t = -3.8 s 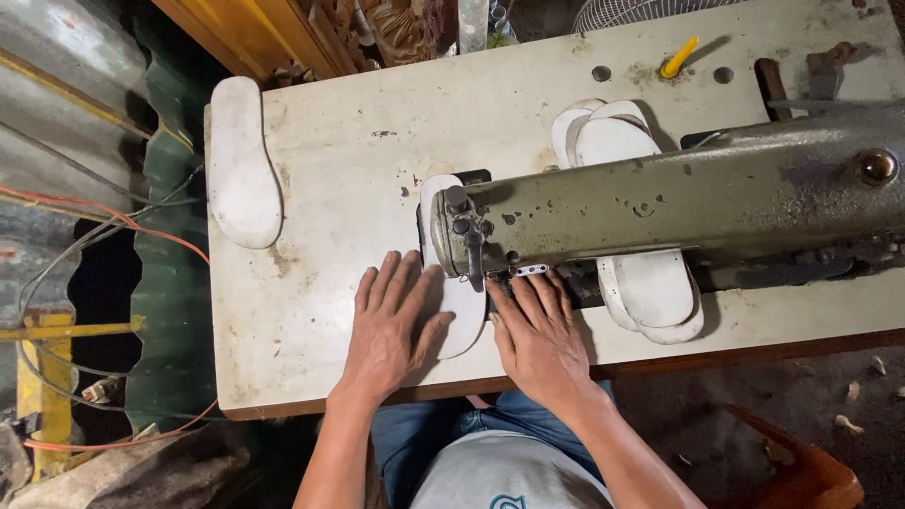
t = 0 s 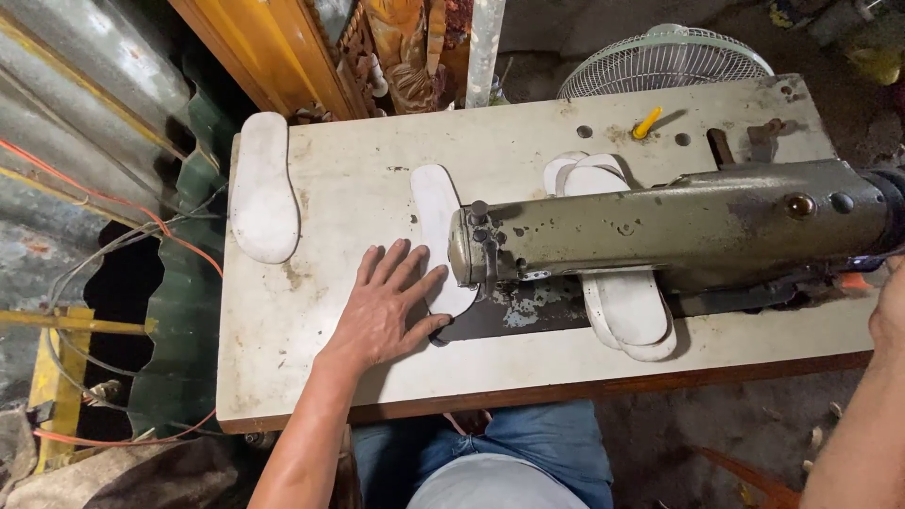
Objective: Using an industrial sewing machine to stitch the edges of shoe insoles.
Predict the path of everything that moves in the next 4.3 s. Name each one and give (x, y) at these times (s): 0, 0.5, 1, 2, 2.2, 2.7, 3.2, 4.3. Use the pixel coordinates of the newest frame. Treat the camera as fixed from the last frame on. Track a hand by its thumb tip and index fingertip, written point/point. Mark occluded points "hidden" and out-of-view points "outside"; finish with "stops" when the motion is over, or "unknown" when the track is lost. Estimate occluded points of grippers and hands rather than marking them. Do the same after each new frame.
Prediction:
white insole: (440, 240) (429, 231) (431, 217) (399, 189) (388, 190) (252, 190) (262, 196) (271, 197)
white insole: (622, 283) (622, 283) (622, 283) (622, 283) (621, 282) (621, 280) (623, 286) (480, 393)
left hand: (449, 317)/(444, 267) (457, 304)/(439, 259) (449, 283)/(435, 239) (416, 237)/(398, 230) (373, 232)/(372, 236) (262, 228)/(261, 211) (326, 250)/(309, 222) (475, 379)/(468, 345)

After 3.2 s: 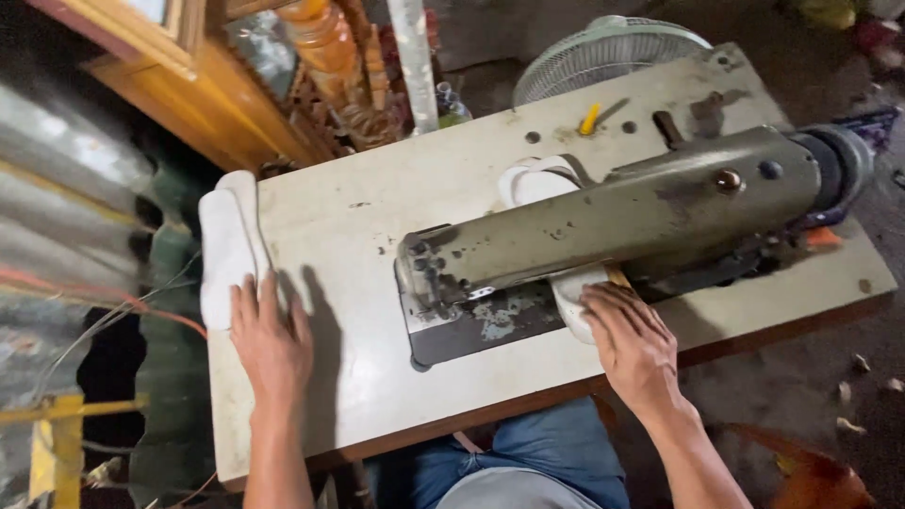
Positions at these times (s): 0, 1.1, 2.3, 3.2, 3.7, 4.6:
white insole: (584, 286) (460, 416) (450, 396) stops
left hand: (293, 300)/(271, 277) (453, 402)/(441, 369) (454, 378)/(438, 328) stops
right hand: (588, 320)/(585, 298) (493, 422)/(467, 401) (746, 235)/(759, 200) (871, 191)/outside (865, 161)/(855, 95) (894, 155)/(868, 83)

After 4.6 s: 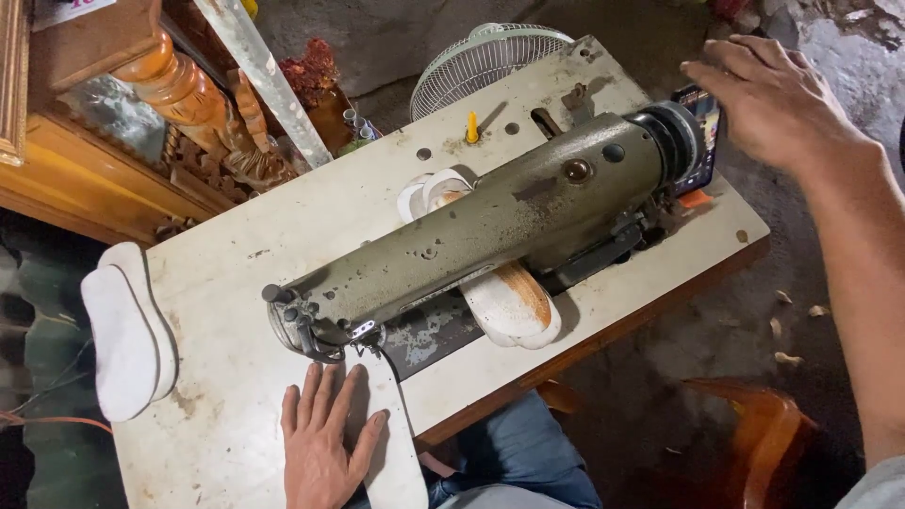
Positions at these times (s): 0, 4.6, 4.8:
white insole: (386, 430) (361, 413) (367, 415)
dark sewing machine handwheel: (674, 141) (649, 137) (653, 139)
left hand: (381, 418)/(355, 368) (378, 403)/(341, 354) (380, 405)/(342, 355)
right hand: (728, 119)/(690, 60) (646, 107)/(626, 96) (642, 85)/(639, 92)

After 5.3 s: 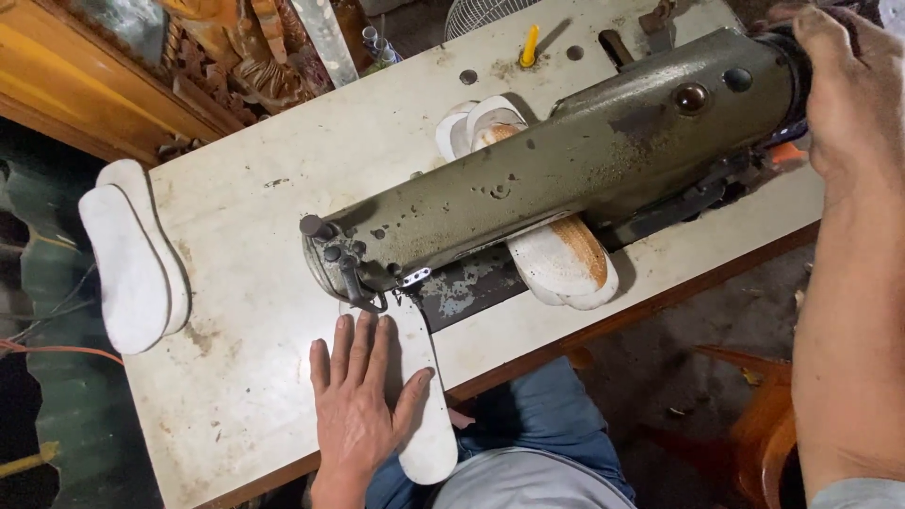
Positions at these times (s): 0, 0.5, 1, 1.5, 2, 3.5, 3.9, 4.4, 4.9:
dark sewing machine handwheel: (792, 76) (808, 74) (808, 73) (799, 76) (798, 76) (807, 75) (813, 69) (804, 73) (799, 76)
right hand: (807, 16)/(773, 24) (842, 27)/(806, 14) (824, 12)/(807, 27) (823, 18)/(790, 24) (820, 29)/(784, 19) (842, 8)/(801, 25) (843, 18)/(803, 15) (826, 19)/(796, 14) (806, 8)/outside

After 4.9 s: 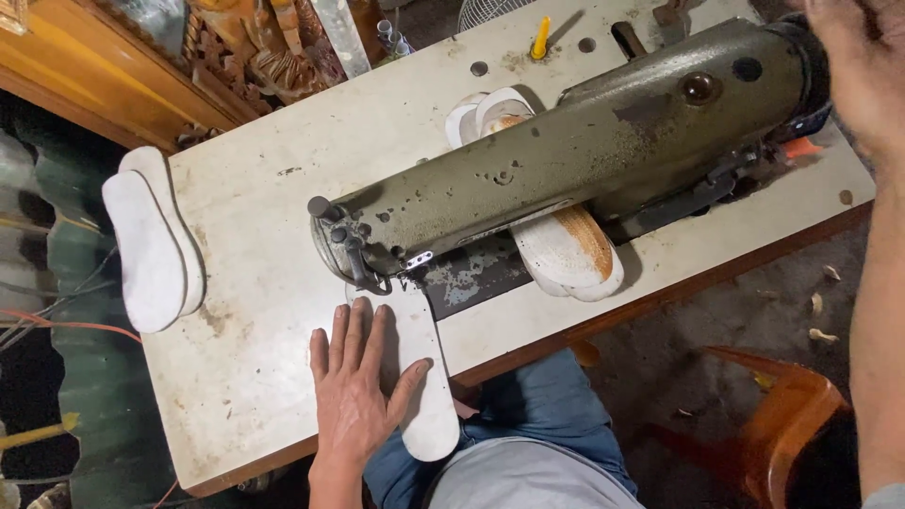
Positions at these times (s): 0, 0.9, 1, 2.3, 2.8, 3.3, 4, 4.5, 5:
white insole: (414, 368) (415, 367) (416, 367) (408, 358) (402, 346) (394, 336) (385, 318) (377, 308) (380, 305)
left hand: (425, 366)/(381, 307) (426, 365)/(387, 307) (426, 365)/(386, 307) (419, 355)/(378, 302) (412, 340)/(376, 305) (404, 329)/(371, 296) (389, 315)/(357, 271) (381, 309)/(351, 266) (387, 323)/(368, 288)
right hand: outside (840, 10)/outside (841, 12)/outside unknown

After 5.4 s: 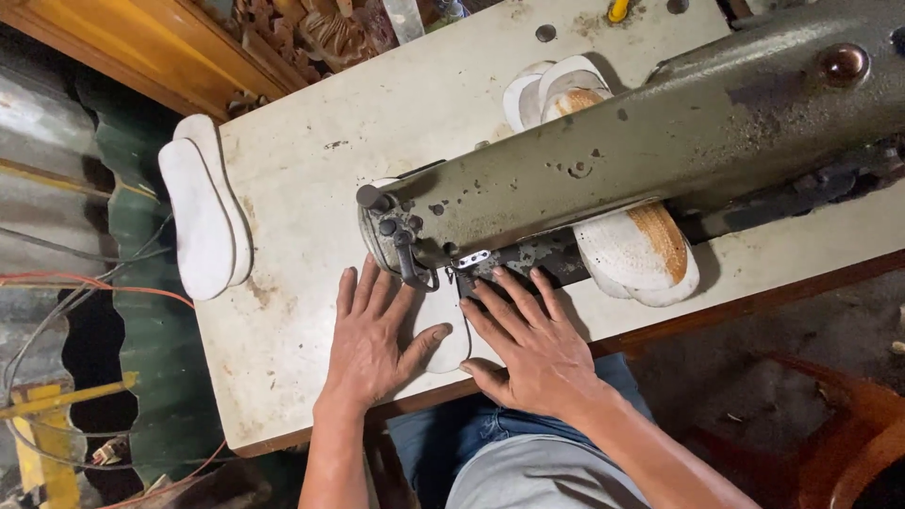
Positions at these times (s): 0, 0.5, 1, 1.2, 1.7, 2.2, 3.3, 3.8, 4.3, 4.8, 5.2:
white insole: (428, 286) (426, 278) (424, 270) (424, 267) (420, 254) (413, 244) (405, 224) (402, 218) (395, 213) (379, 218) (369, 227)
left hand: (445, 330)/(417, 276) (447, 322)/(420, 260) (447, 315)/(420, 255) (446, 313)/(418, 253) (435, 305)/(413, 253) (433, 293)/(405, 237) (413, 265)/(396, 216) (411, 259)/(393, 210) (408, 253)/(388, 204) (401, 264)/(372, 219) (412, 287)/(380, 236)
right hand: (462, 365)/(461, 301) (466, 356)/(461, 300) (466, 348)/(462, 299) (465, 344)/(463, 297) (462, 336)/(463, 291) (463, 333)/(463, 289) (462, 330)/(458, 285) stops

